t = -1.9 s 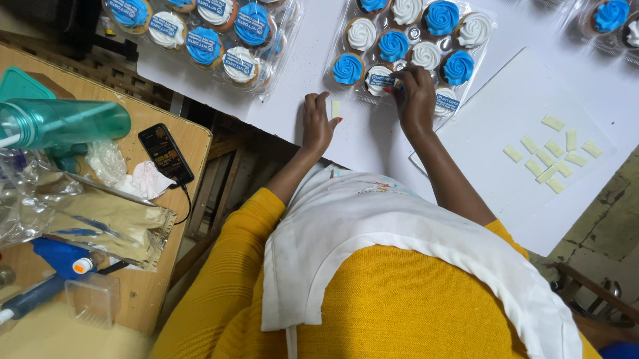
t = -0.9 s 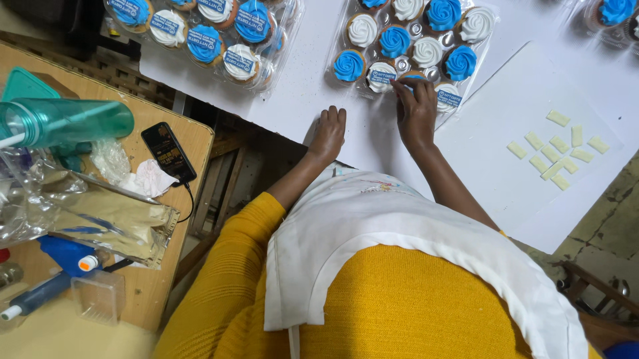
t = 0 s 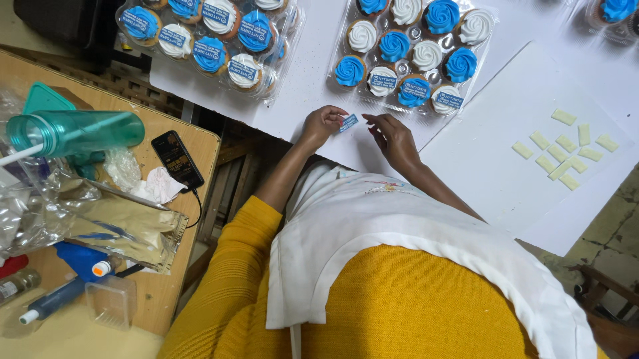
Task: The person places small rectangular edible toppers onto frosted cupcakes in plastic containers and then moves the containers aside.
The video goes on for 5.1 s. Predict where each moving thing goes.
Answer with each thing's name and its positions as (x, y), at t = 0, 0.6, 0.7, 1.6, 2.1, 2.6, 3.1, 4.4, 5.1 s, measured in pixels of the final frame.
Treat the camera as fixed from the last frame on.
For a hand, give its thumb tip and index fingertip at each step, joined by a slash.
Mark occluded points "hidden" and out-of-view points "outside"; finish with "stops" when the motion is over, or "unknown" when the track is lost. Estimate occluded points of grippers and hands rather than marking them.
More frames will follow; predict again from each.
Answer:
rectangular blue logo topper: (348, 123) (351, 87) (351, 76) (352, 71) stops
rectangular blue logo topper: hidden hidden hidden hidden hidden (590, 191) (588, 168) (464, 113) (435, 107)
left hand: (339, 125)/(345, 113) (340, 82)/(343, 65) (331, 72)/(331, 55) (334, 74)/(316, 51) (374, 83)/(369, 59) (439, 97)/(432, 71) (514, 132)/(532, 112) (453, 119)/(459, 103) (422, 100)/(426, 97)
right hand: (372, 129)/(364, 118) (360, 93)/(357, 79) (361, 82)/(357, 68) (550, 125)/(561, 122) (569, 175)/(604, 173) (580, 181)/(594, 183) (591, 183)/(595, 185) (460, 131)/(468, 118) (444, 114)/(448, 101)

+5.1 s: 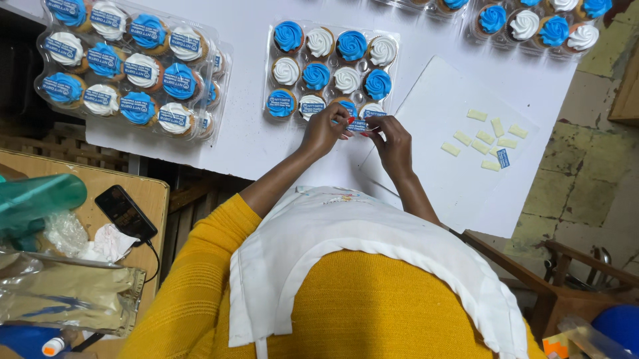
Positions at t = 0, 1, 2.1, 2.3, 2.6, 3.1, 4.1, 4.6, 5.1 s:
rectangular blue logo topper: (357, 125) (377, 82) (382, 84) stops
rectangular blue logo topper: (503, 158) (503, 158) (515, 158) (513, 163) (520, 163) (516, 168) (361, 152) (329, 133) (332, 106)
rectangular blue logo topper: hidden hidden hidden hidden hidden hidden (344, 146) (314, 129) (310, 116)
rectangular blue logo topper: hidden hidden hidden hidden hidden hidden (352, 158) (318, 142) (313, 127)
left hand: (347, 121)/(350, 117) (313, 115)/(318, 103) (338, 125)/(344, 114) (353, 129)/(362, 118) (361, 146)/(367, 135) (366, 151)/(372, 141) (343, 131)/(360, 137) (319, 128)/(326, 127) (313, 114)/(318, 112)
right hand: (366, 130)/(366, 118) (387, 84)/(389, 76) (498, 160)/(519, 150) (499, 160)/(517, 155) (504, 162)/(527, 156) (504, 167)/(521, 166) (354, 153)/(359, 140) (334, 140)/(329, 125) (339, 110)/(333, 98)

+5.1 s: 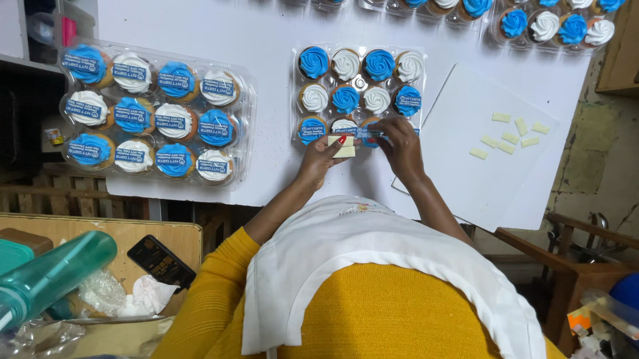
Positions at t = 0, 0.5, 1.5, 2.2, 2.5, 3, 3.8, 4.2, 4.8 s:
rectangular blue logo topper: (368, 133) (379, 96) stops
rectangular blue logo topper: (340, 141) (333, 135) (346, 125) (351, 138) (348, 127) (344, 97) stops
rectangular blue logo topper: (344, 152) (332, 151) (334, 147) (330, 157) (329, 149) (323, 138) (312, 118) (314, 100) (316, 98)
left hand: (345, 140)/(347, 135) (332, 131)/(332, 131) (337, 125)/(340, 129) (342, 137)/(342, 137) (337, 129)/(338, 129) (310, 110)/(322, 119) (300, 109)/(317, 90) (299, 111)/(281, 98) (297, 108)/(292, 98)
right hand: (375, 135)/(369, 125) (387, 98)/(385, 90) (345, 116)/(344, 113) (348, 143)/(349, 124) (348, 127)/(354, 113) (350, 97)/(352, 89) (315, 123)/(316, 110) (316, 102)/(318, 91) (428, 108)/(432, 106)

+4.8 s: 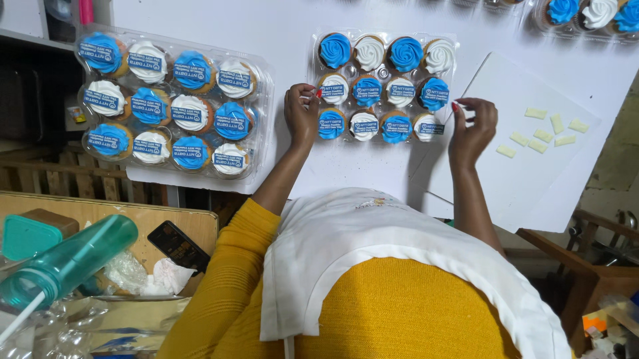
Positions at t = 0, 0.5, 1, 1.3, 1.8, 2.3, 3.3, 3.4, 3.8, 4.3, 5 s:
rectangular blue logo topper: (506, 152) (506, 152) (506, 152) (506, 152) (507, 151) (507, 150) (501, 155) (503, 158) (486, 157) (491, 157) (557, 185)
left hand: (313, 98)/(309, 88) (322, 94)/(316, 87) (321, 93)/(311, 83) (320, 96)/(313, 86) (322, 103)/(317, 91) (327, 103)/(323, 91) (339, 113)/(338, 100) (342, 114)/(340, 101) (355, 123)/(355, 109) (355, 124)/(355, 112) (358, 126)/(361, 113)
right hand: (454, 103)/(459, 102) (500, 139)/(501, 134) (556, 147)/(559, 147) (522, 143)/(532, 136) (505, 147)/(523, 140) (500, 151)/(518, 149) (496, 154)/(507, 156) (496, 155)/(510, 155) (482, 157)/(493, 155) (486, 157)/(500, 155) (556, 181)/(565, 183)

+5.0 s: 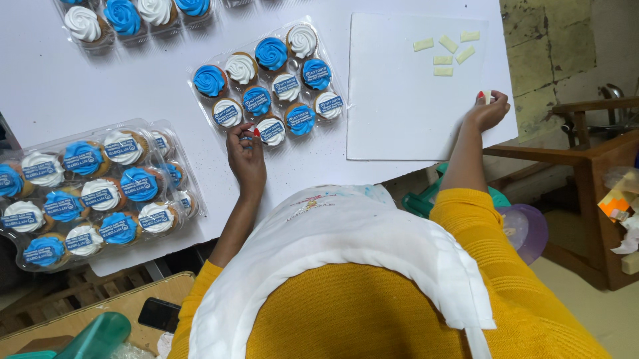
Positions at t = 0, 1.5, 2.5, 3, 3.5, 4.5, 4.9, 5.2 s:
rectangular blue logo topper: (487, 98) hidden hidden (303, 152) (301, 152) (269, 130) (265, 110) (268, 107)
rectangular blue logo topper: hidden hidden hidden (303, 148) hidden hidden hidden (264, 124)
rectangular blue logo topper: (442, 71) (467, 88) (369, 116) (301, 137) (301, 134) (303, 38) stops
left hand: (254, 136)/(248, 124) (258, 133)/(254, 124) (293, 134)/(319, 131) (289, 136)/(304, 130) (284, 137)/(306, 132) (262, 127)/(265, 120) (250, 114)/(255, 116) (251, 113)/(259, 109)
right hand: (485, 95)/(492, 92) (462, 86)/(475, 87) (336, 118)/(337, 112) (306, 138)/(304, 126) (301, 137)/(298, 125) (306, 33)/(303, 19) (258, 121)/(249, 99) (262, 107)/(255, 96)

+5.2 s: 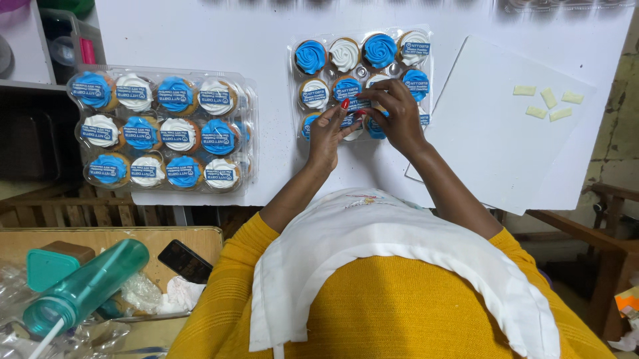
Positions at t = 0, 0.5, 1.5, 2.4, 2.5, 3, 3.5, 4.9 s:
rectangular blue logo topper: (357, 104) (382, 48) stops
rectangular blue logo topper: (348, 120) (343, 121) (334, 104) (346, 62) (347, 56) stops
rectangular blue logo topper: (548, 98) (548, 98) (548, 98) (548, 98) (548, 98) (548, 98) (550, 95) (362, 116)
left hand: (343, 106)/(349, 103) (341, 117)/(343, 106) (331, 109)/(331, 106) (323, 106)/(321, 94) (323, 109)/(322, 96) (317, 110)/(316, 99) (328, 111)/(333, 101) (350, 115)/(352, 101)
right hand: (362, 107)/(360, 94) (386, 50)/(388, 35) (334, 114)/(339, 94) (360, 67)/(356, 51) (357, 61)/(355, 46) (405, 39)/(406, 30) (544, 104)/(557, 93) (375, 113)/(384, 102)

